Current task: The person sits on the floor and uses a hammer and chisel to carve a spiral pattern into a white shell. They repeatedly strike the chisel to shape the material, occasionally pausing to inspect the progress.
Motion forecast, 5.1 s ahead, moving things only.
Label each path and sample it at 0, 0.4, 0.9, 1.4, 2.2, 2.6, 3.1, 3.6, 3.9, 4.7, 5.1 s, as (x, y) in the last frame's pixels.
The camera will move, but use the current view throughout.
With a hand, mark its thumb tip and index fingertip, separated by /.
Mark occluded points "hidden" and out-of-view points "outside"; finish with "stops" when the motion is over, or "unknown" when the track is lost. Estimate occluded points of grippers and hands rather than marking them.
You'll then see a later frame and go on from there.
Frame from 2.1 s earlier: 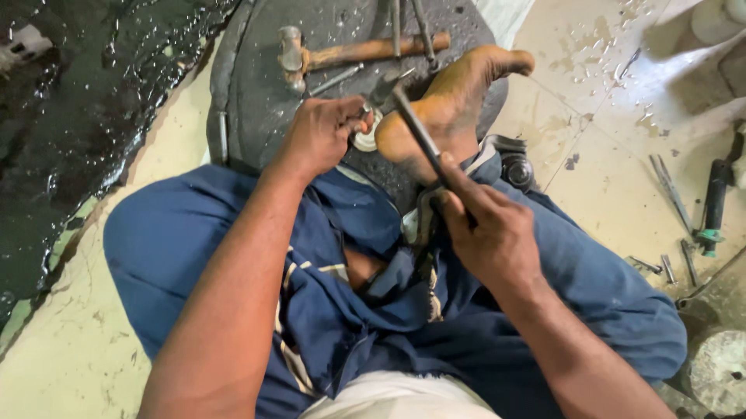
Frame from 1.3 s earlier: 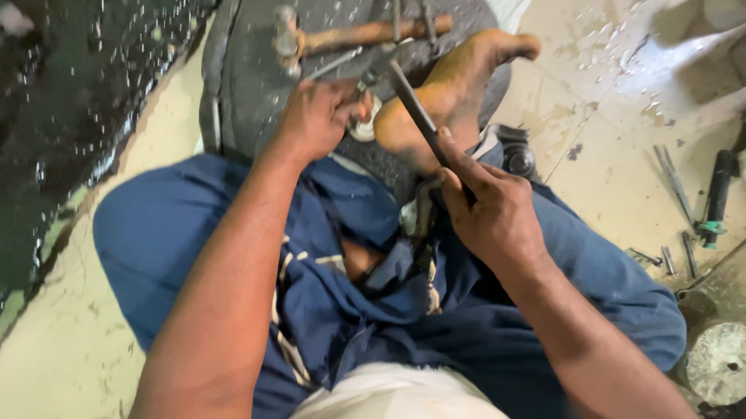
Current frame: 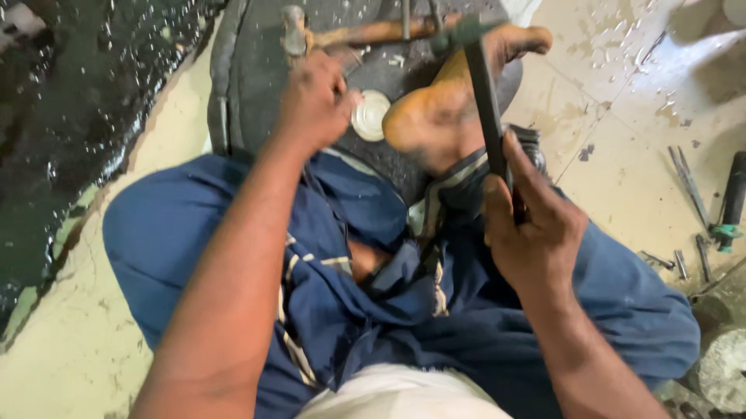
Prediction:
dark-handled cross-peen hammer: (486, 107) (503, 123) (497, 121) (499, 111) (438, 118) (484, 88) (449, 96) (448, 90) (491, 111) (504, 138) (502, 136)
small steel chisel: (350, 68) (380, 101) (364, 98) (375, 106) (372, 97) (367, 94) (367, 93) (363, 92) (328, 61) (369, 105) (372, 104)
left hand: (355, 92)/(356, 72) (363, 101)/(382, 93) (376, 115)/(373, 100) (377, 116)/(376, 103) (376, 113)/(372, 104) (376, 112)/(370, 101) (375, 110)/(371, 104) (371, 105)/(370, 101) (358, 83)/(350, 81) (367, 103)/(381, 96) (373, 102)/(378, 87)
right hand: (493, 181)/(508, 136) (503, 199)/(521, 156) (499, 197)/(516, 153) (491, 193)/(511, 155) (471, 181)/(479, 142) (473, 173)/(483, 130) (466, 168)/(467, 128) (462, 167)/(462, 122) (492, 181)/(506, 136) (504, 211)/(521, 167) (502, 212)/(521, 168)

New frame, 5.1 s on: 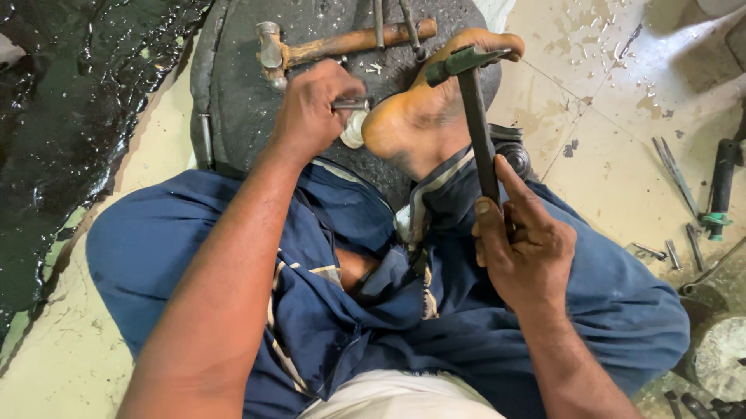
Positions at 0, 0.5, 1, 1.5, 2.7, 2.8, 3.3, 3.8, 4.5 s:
dark-handled cross-peen hammer: (478, 128) (450, 130) (468, 113) (417, 117) (431, 92) (396, 117) (405, 119) (485, 134) (478, 131)
small steel chisel: (351, 105) (343, 102) (354, 104) (351, 100) (344, 100) (347, 99) (342, 98) (353, 98) (335, 93)
left hand: (352, 102)/(356, 87) (355, 110)/(355, 101) (357, 113)/(358, 102) (359, 109)/(349, 106) (353, 114)/(350, 109) (352, 113)/(351, 111) (351, 109)/(350, 110) (349, 104)/(353, 94) (347, 105)/(348, 93)
right hand: (483, 204)/(499, 159) (465, 205)/(476, 160) (457, 195)/(467, 153) (447, 185)/(447, 145) (443, 164)/(444, 119) (438, 172)/(435, 128) (439, 169)/(436, 143) (492, 207)/(507, 165) (484, 207)/(497, 163)

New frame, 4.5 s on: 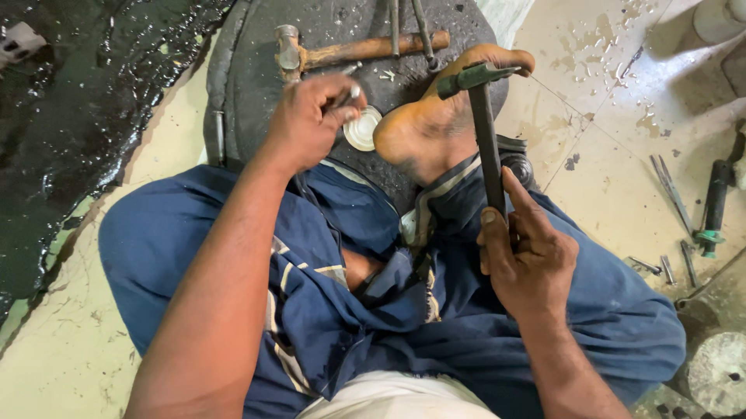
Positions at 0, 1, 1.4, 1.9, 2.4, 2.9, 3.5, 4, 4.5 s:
dark-handled cross-peen hammer: (486, 140) (479, 112) (448, 112) (475, 85) (428, 106) (428, 113) (493, 141) (495, 132) (492, 135)
small steel chisel: (347, 97) (361, 110) (359, 106) (357, 104) (354, 103) (344, 98) (363, 107) (350, 103) (353, 99)
left hand: (358, 109)/(360, 97) (369, 122)/(361, 111) (370, 122)/(361, 109) (368, 117)/(360, 109) (366, 111)/(362, 112) (351, 92)/(344, 96) (355, 108)/(371, 101) (357, 123)/(366, 91) (369, 111)/(364, 94)
right hand: (489, 213)/(503, 171) (473, 188)/(485, 149) (466, 180)/(470, 148) (467, 170)/(472, 133) (453, 171)/(452, 131) (458, 176)/(460, 135) (498, 215)/(512, 175) (498, 208)/(512, 168) (493, 210)/(508, 168)

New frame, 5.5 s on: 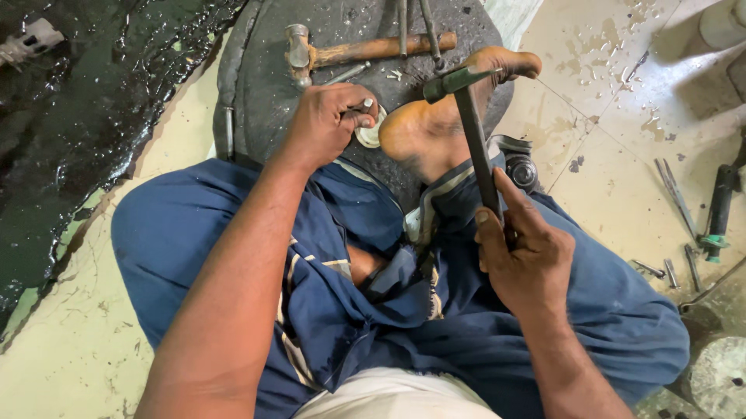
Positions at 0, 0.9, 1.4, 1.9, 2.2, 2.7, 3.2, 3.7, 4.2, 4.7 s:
dark-handled cross-peen hammer: (477, 143) (426, 150) (492, 108) (451, 103) (449, 94) (425, 102) (494, 129) (506, 133) (487, 136) (463, 141)
small steel chisel: (362, 106) (375, 112) (372, 106) (370, 104) (367, 104) (363, 105) (368, 113) (382, 122) (354, 105) (376, 117)
left hand: (370, 121)/(373, 110) (363, 116)/(369, 111) (368, 115)/(372, 109) (369, 118)/(372, 109) (371, 116)/(372, 109) (371, 116)/(370, 113) (367, 113)/(373, 98) (376, 113)/(395, 106) (368, 116)/(368, 109) (383, 134)/(383, 119)
right hand: (482, 214)/(497, 172) (455, 208)/(461, 173) (470, 186)/(481, 149) (463, 179)/(466, 139) (458, 173)/(459, 132) (451, 176)/(448, 134) (502, 203)/(519, 163) (508, 210)/(524, 169) (495, 213)/(509, 171) (480, 209)/(492, 167)

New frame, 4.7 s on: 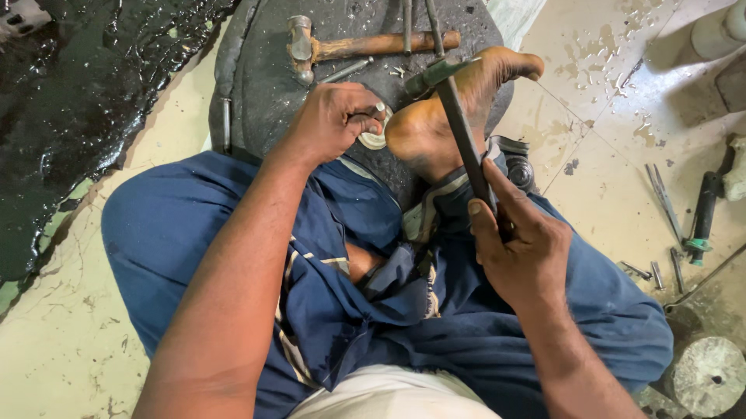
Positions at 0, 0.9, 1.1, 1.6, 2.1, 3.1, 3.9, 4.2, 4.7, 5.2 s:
dark-handled cross-peen hammer: (463, 137) (484, 104) (444, 120) (426, 132) (442, 124) (512, 140) (510, 152) (491, 148) (519, 141) (434, 146)
small steel chisel: (374, 111) (370, 110) (369, 107) (367, 112) (366, 110) (366, 111) (351, 86) (367, 106) (373, 119) (371, 112)
left hand: (381, 128)/(382, 113) (378, 124)/(369, 113) (378, 123)/(370, 112) (377, 124)/(366, 120) (377, 124)/(362, 118) (366, 111)/(370, 102) (362, 103)/(369, 85) (374, 117)/(377, 109) (380, 126)/(384, 112) (378, 122)/(376, 115)
right hand: (477, 206)/(490, 163) (472, 184)/(480, 145) (466, 186)/(472, 147) (463, 189)/(468, 148) (469, 183)/(467, 144) (515, 211)/(531, 172) (507, 222)/(523, 186) (494, 223)/(511, 182) (486, 208)/(505, 173) (463, 204)/(471, 169)

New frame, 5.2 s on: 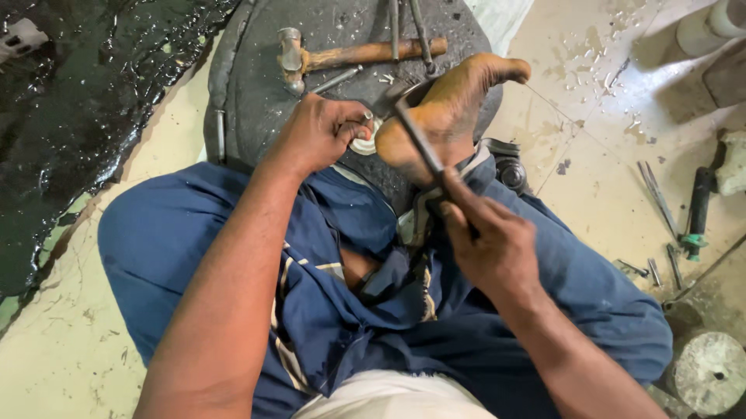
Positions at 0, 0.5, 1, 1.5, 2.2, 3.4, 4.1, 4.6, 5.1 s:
dark-handled cross-peen hammer: (424, 148) (413, 138) (462, 115) (452, 115) (475, 122) (466, 140) (426, 136) (428, 128) (441, 110)
small steel chisel: (362, 118) (363, 114) (360, 113) (355, 112) (343, 102) (360, 116) (365, 114) (360, 112) (358, 110)
left hand: (370, 127)/(368, 120) (367, 125)/(365, 118) (370, 126)/(361, 122) (371, 123)/(364, 121) (349, 113)/(349, 97) (366, 129)/(367, 121) (374, 128)/(371, 116) (371, 127)/(366, 113) (368, 115)/(365, 116)
right hand: (455, 204)/(461, 169) (450, 200)/(455, 159) (461, 187)/(471, 147) (454, 185)/(457, 143) (486, 197)/(499, 154) (479, 212)/(492, 171) (462, 190)/(466, 151) (461, 186)/(461, 150) (456, 179)/(457, 139)

